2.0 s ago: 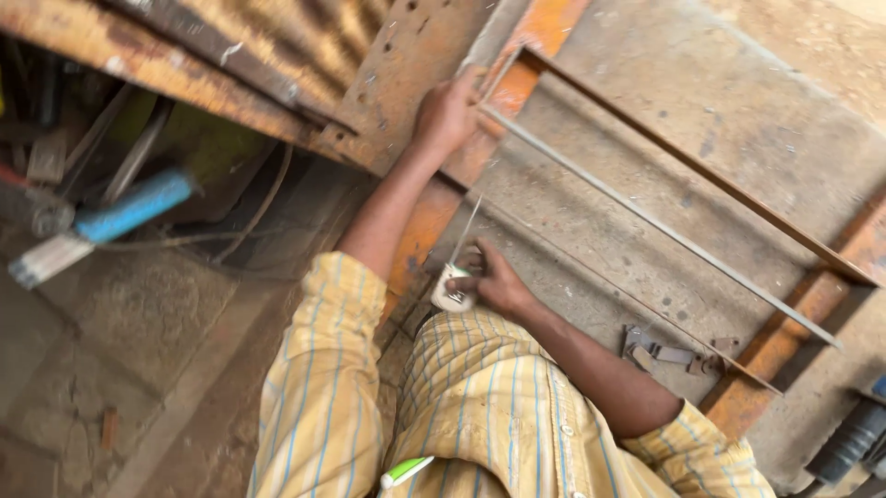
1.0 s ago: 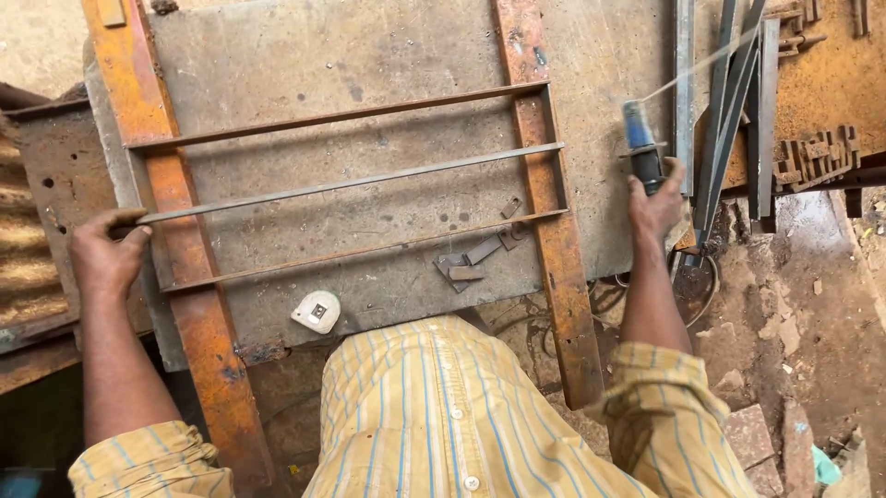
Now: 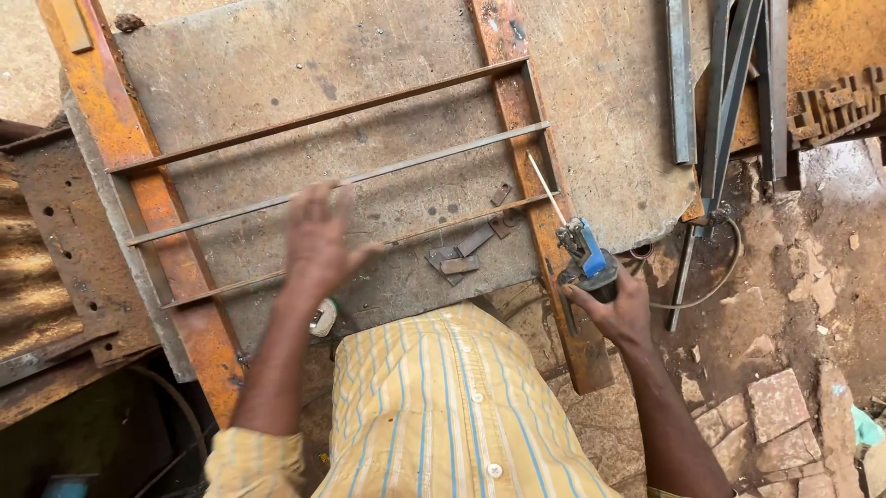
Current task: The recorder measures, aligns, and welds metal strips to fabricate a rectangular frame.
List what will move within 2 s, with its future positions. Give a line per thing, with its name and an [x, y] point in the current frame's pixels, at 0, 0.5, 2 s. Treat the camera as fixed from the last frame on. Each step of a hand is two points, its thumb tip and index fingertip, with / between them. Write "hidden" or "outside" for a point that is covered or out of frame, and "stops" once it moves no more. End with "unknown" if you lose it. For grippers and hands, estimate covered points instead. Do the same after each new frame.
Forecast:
blue and black welding electrode holder: [590, 266] [594, 262] [626, 184]
left hand: [377, 249]/[339, 185] [415, 233]/[381, 163] [253, 264]/[224, 264]
right hand: [570, 290]/[589, 269] [570, 289]/[585, 270] [611, 194]/[618, 188]

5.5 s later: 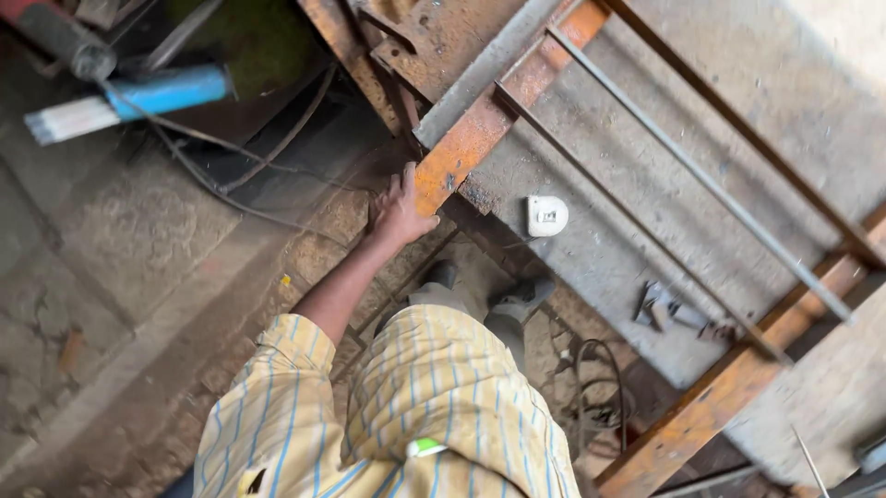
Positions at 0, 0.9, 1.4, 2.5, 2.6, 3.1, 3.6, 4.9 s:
blue and black welding electrode holder: hidden [515, 287] [560, 264] [664, 311] [663, 309] [661, 309] [659, 303] [730, 404]
left hand: [436, 222]/[406, 157] [420, 255]/[385, 190] [425, 252]/[392, 188] [541, 213]/[564, 163] [541, 210]/[567, 162] [535, 202]/[559, 162] [541, 199]/[563, 161] [563, 178]/[543, 158]

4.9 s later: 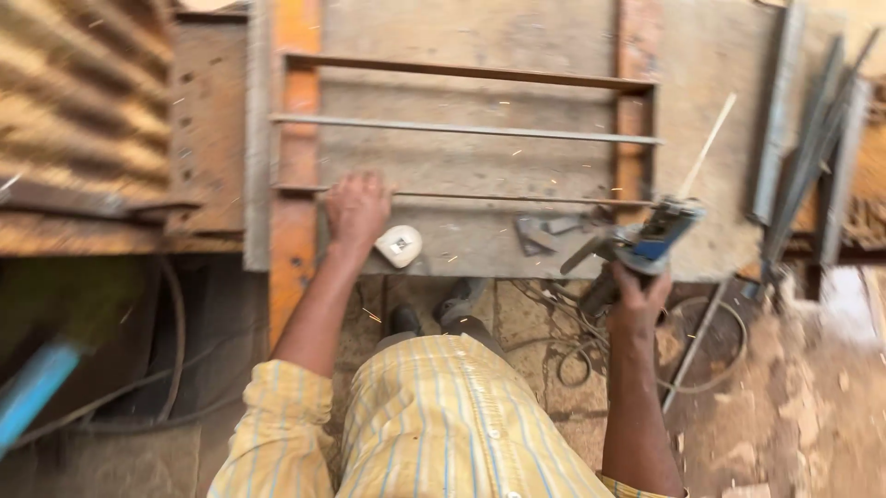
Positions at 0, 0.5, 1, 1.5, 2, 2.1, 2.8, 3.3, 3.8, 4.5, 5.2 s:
blue and black welding electrode holder: [645, 249] [711, 251] [675, 236] [666, 231] [658, 229] [658, 229] [669, 239] [649, 355] [635, 346] [639, 339] [637, 287]
thin grey metal strip: [467, 129] [467, 129] [467, 129] [444, 153] [440, 156] [439, 157] [450, 151] stops
left hand: [397, 194]/[372, 192] [453, 214]/[428, 133] [227, 131]/[208, 120] [236, 152]/[230, 137] [244, 141]/[233, 135] [246, 143]/[234, 136] [396, 199]/[369, 138] [417, 219]/[388, 145] stops
right hand: [611, 265]/[639, 242] [688, 249]/[703, 239] [658, 230]/[675, 241] [641, 225]/[649, 234] [632, 225]/[642, 229] [633, 224]/[642, 229] [644, 235]/[654, 238] [623, 353]/[637, 347] [608, 349]/[621, 349] [612, 341]/[626, 340] [613, 286]/[626, 290]

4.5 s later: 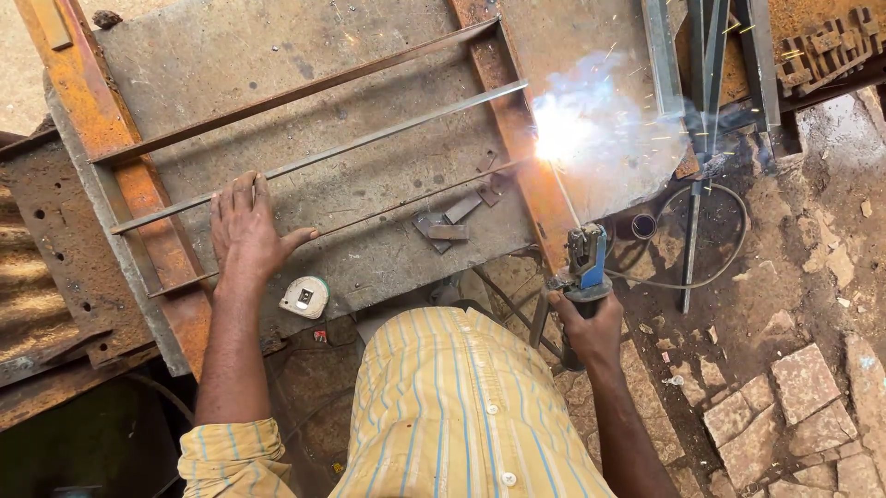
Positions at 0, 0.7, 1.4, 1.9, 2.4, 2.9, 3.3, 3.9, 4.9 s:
blue and black welding electrode holder: [583, 284] [566, 229] [562, 222] [559, 219] [563, 220] [591, 228] [654, 165] [239, 167] [254, 173]
left hand: [319, 238]/[259, 176] [319, 240]/[261, 178] [319, 241]/[259, 180] [319, 241]/[259, 180] [319, 239]/[260, 178] [320, 241]/[259, 177] [318, 228]/[270, 189] [319, 227]/[295, 211] [308, 237]/[303, 228]
right hand: [552, 297]/[572, 287] [537, 239]/[560, 234] [532, 231]/[547, 225] [530, 229]/[544, 222] [530, 229]/[544, 222] [558, 238]/[585, 229] [714, 178]/[590, 157] [209, 151]/[238, 177] [228, 160]/[255, 185]

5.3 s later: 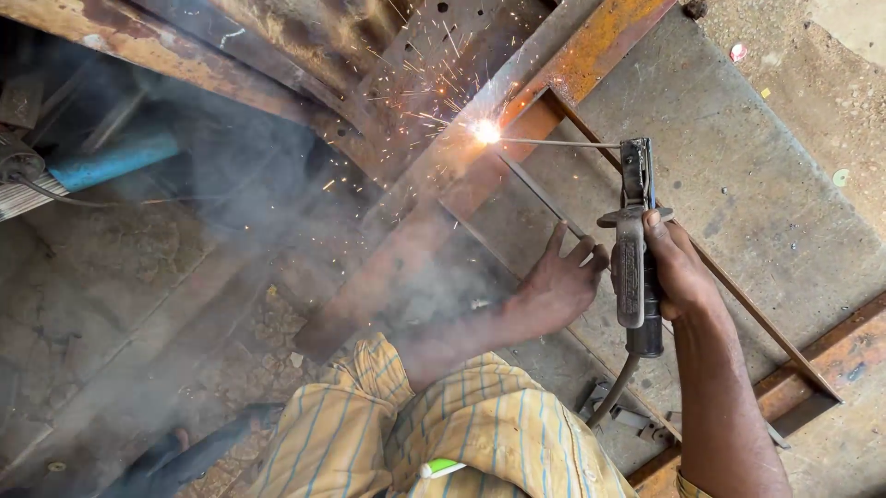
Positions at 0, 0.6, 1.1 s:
blue and black welding electrode holder: [637, 232] [741, 310] outside
left hand: [581, 292]/[580, 279] [594, 310]/[601, 275] [617, 323]/[619, 295]
right hand: [651, 212]/[616, 227] [811, 330]/[696, 283] outside

